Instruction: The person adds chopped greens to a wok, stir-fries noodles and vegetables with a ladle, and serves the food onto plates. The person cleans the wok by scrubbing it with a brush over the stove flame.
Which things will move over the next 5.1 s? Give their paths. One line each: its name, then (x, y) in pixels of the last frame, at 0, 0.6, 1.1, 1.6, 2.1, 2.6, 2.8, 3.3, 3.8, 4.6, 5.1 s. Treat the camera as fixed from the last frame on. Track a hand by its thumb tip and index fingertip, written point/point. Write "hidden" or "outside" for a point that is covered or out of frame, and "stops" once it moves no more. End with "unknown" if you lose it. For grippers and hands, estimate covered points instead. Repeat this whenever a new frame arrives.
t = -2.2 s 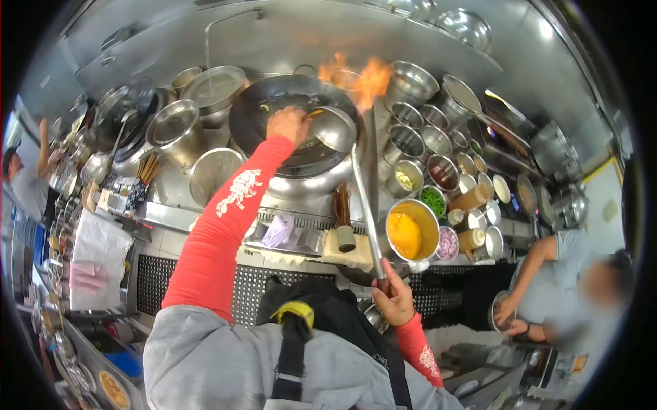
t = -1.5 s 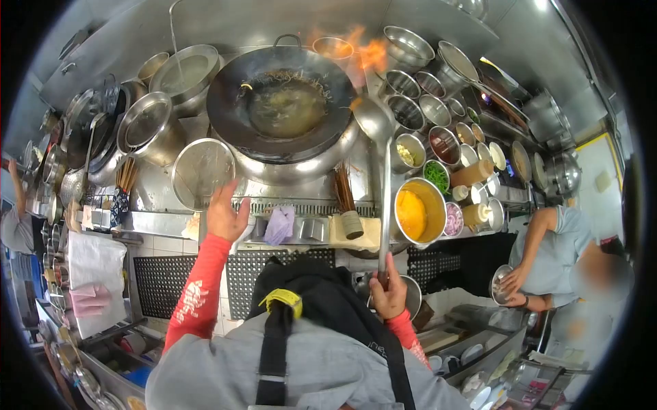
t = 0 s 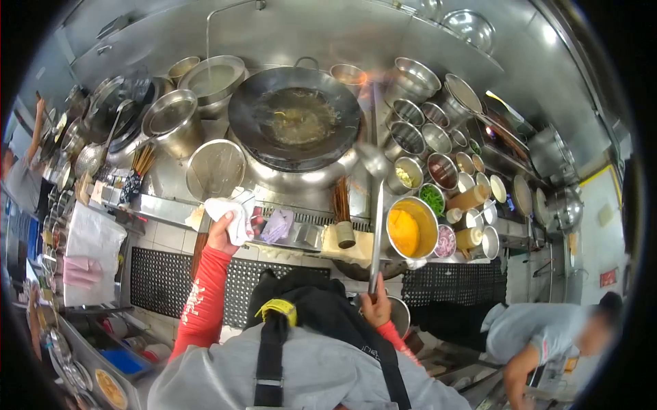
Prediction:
long steel ladle: (378, 215) (362, 220) (350, 223) stops
bamboo wok brush: (343, 215) (340, 210) (290, 137) (264, 104) (257, 110) (255, 117) (262, 89) (260, 132) (291, 122) (268, 143) (270, 137)
white cloth: (232, 215) (228, 223) (177, 245) (187, 248) (193, 252) (201, 239) (213, 223) (258, 164) (254, 148) stops
left hand: (230, 214)/(250, 202) (217, 227)/(246, 215) (168, 250)/(183, 231) (184, 247)/(198, 238) (192, 252)/(206, 242) (193, 220)/(211, 219) (206, 204)/(227, 208) (251, 141)/(268, 157) (260, 143)/(259, 154) stops
right hand: (364, 295)/(380, 273) (342, 232)/(350, 222) (272, 206)/(275, 210) (271, 110)/(269, 109) (269, 127)/(272, 118) (273, 120)/(274, 108) (271, 101)/(276, 96) (277, 141)/(279, 135) (308, 131)/(313, 126) (286, 157)/(286, 140) (283, 148)/(285, 134)

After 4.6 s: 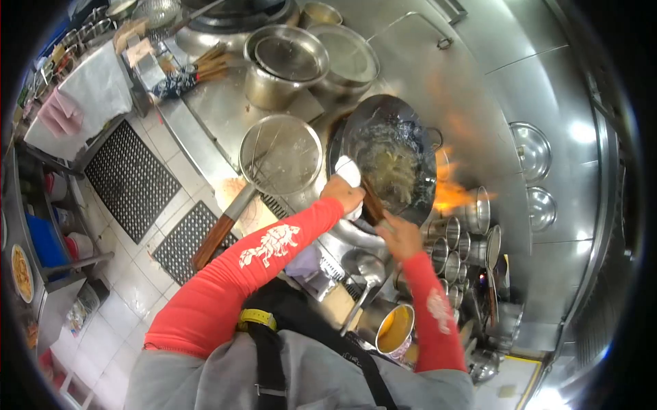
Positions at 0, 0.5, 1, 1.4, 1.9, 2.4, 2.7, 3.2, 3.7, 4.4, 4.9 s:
black wok: (386, 164) (388, 162) (385, 163) (386, 163) (385, 165) (386, 163) (386, 161) (388, 162) (387, 178) (403, 173) (416, 214)
bamboo wok brush: (373, 203) (373, 189) (403, 193) (361, 154) (382, 167) (400, 169) (392, 184) (371, 212) (433, 240) (391, 269) (410, 242)
white cloth: (349, 180) (349, 179) (347, 176) (344, 178) (342, 180) (347, 178) (350, 180) (344, 168) (353, 167) (388, 165) (340, 239)
left hand: (361, 191)/(343, 190) (360, 190)/(343, 192) (358, 187)/(341, 188) (355, 187)/(352, 185) (348, 191)/(345, 189) (361, 189)/(341, 187) (361, 191)/(337, 187) (357, 189)/(344, 185) (356, 186)/(346, 189) (381, 192)/(371, 159) (329, 245)/(353, 211)
right hand: (377, 230)/(385, 211) (374, 211)/(382, 197) (410, 211)/(415, 202) (376, 184)/(380, 174) (401, 181)/(402, 181) (405, 173)/(411, 165) (402, 202)/(405, 195) (384, 252)/(391, 246) (434, 276)/(443, 267) (401, 298)/(408, 290) (405, 264)/(411, 264)

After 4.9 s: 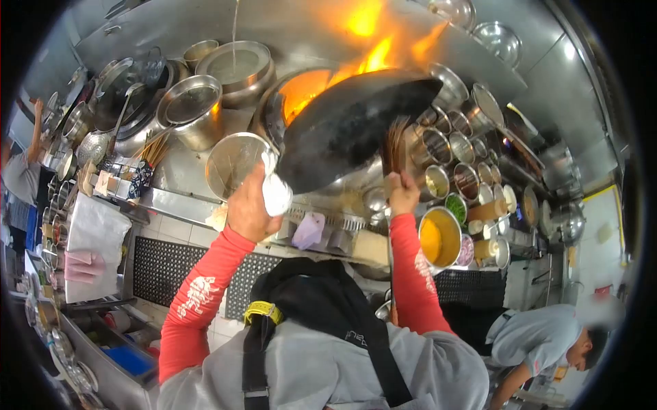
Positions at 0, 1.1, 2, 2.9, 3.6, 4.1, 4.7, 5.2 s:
black wok: (354, 125) (328, 114) stops
long steel ladle: (378, 205) (401, 239) (251, 74) (349, 166) (392, 243) (381, 226) stops
bamboo wok brush: (395, 154) (369, 225) (369, 225) (369, 225) (369, 225) (370, 220) (400, 146) (300, 107)
white cloth: (274, 189) (259, 203) (187, 280) (256, 241) (276, 237) (273, 244) (261, 238) (238, 246)
left hand: (276, 199)/(259, 161) (269, 201)/(275, 201) (196, 277)/(196, 267) (266, 248)/(269, 238) (289, 244)/(292, 237) (287, 248)/(290, 245) (274, 239)/(278, 235) (247, 244)/(245, 240)
right hand: (393, 173)/(403, 170) (381, 296)/(384, 300) (252, 70)/(253, 73) (366, 225)/(368, 193) (376, 292)/(392, 279) (372, 248)/(384, 239) (412, 194)/(395, 176) (326, 106)/(330, 110)

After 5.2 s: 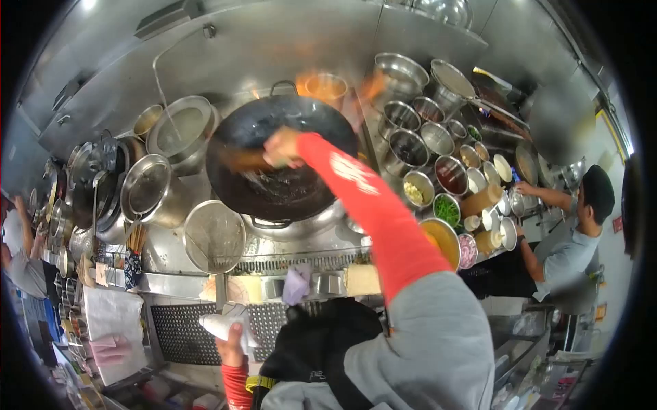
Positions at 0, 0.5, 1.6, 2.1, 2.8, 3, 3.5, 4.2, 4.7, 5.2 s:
black wok: (282, 156) (282, 156) (282, 156) (271, 152) (271, 153) (272, 152) (273, 158) (272, 155) (261, 163) (259, 161)
bamboo wok brush: (249, 160) (232, 136) (241, 146) (217, 190) (254, 135) (215, 214) (274, 175) (273, 122) (298, 227) (368, 216)
white cloth: (228, 326) (207, 336) (247, 240) (235, 209) (232, 208) (233, 208) (224, 211) (224, 208) (204, 224) (193, 210)
left hand: (234, 324)/(234, 316) (216, 337)/(212, 325) (243, 230)/(261, 233) (245, 213)/(236, 216) (241, 211)/(232, 219) (243, 209)/(230, 216) (239, 210)/(240, 210) (239, 210)/(237, 209) (220, 227)/(221, 228) (210, 224)/(197, 217)
right hand: (268, 159)/(275, 159) (247, 159)/(253, 144) (271, 153)/(273, 144) (266, 190)/(264, 175) (288, 139)/(290, 132) (272, 210)/(273, 197) (306, 186)/(309, 178) (299, 129)/(303, 124) (338, 228)/(332, 205) (384, 225)/(393, 203)

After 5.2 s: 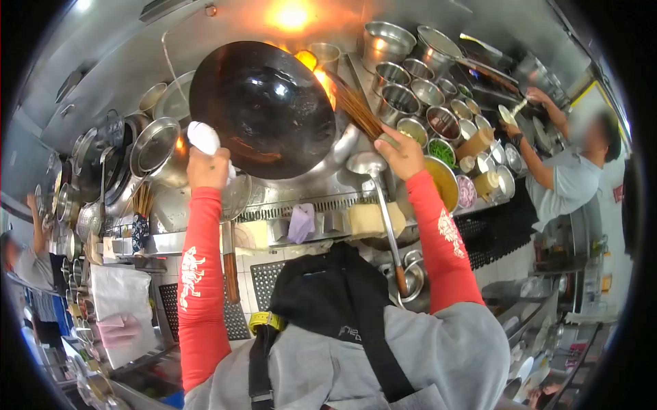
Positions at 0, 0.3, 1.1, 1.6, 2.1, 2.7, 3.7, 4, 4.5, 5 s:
black wok: (263, 110) (269, 98) (267, 113) (278, 107) stops
long steel ladle: (384, 215) (384, 215) (384, 215) (384, 215) (384, 215) (384, 215) (384, 215) (384, 215) (381, 203) (411, 93)
bamboo wok brush: (359, 111) (357, 99) outside (297, 99) (311, 53) (284, 103) (379, 80) (359, 167) (351, 197) (351, 197)
white cloth: (205, 139) (220, 132) (226, 158) (260, 157) (244, 203) (258, 223) (251, 227) stops
left hand: (221, 149)/(208, 148) (237, 148)/(209, 137) (242, 160)/(232, 158) (272, 157)/(266, 156) (257, 203)/(245, 198) (257, 236)/(242, 222) (264, 243)/(243, 222) (269, 248)/(242, 223) (273, 211)/(259, 190) (288, 175)/(282, 148)
right hand: (379, 144)/(385, 127) (368, 119)/(377, 109) outside (315, 96)/(311, 90) (319, 57)/(324, 54) (299, 114)/(294, 105) (379, 104)/(388, 99) (376, 200)/(380, 186) (388, 238)/(397, 229) (416, 160)/(421, 139)

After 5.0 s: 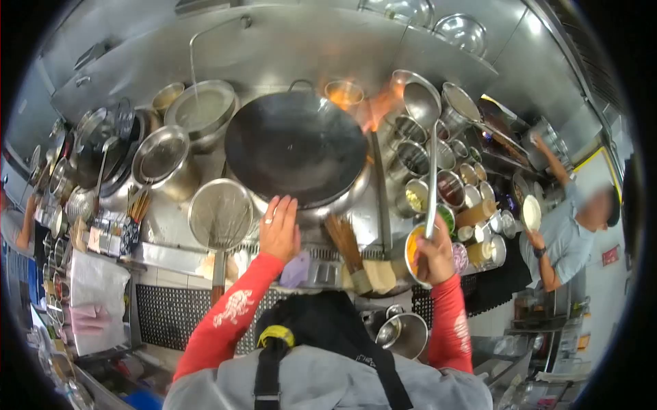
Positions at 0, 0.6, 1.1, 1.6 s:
long steel ladle: (432, 169) (438, 100) (451, 100) (379, 146)
left hand: (294, 228)/(294, 201) (298, 223)/(295, 201) (298, 223)/(296, 201) (291, 242)/(287, 216)
right hand: (422, 238)/(430, 216) (438, 114)/(437, 114) (462, 111)/(459, 111) (399, 210)/(403, 180)

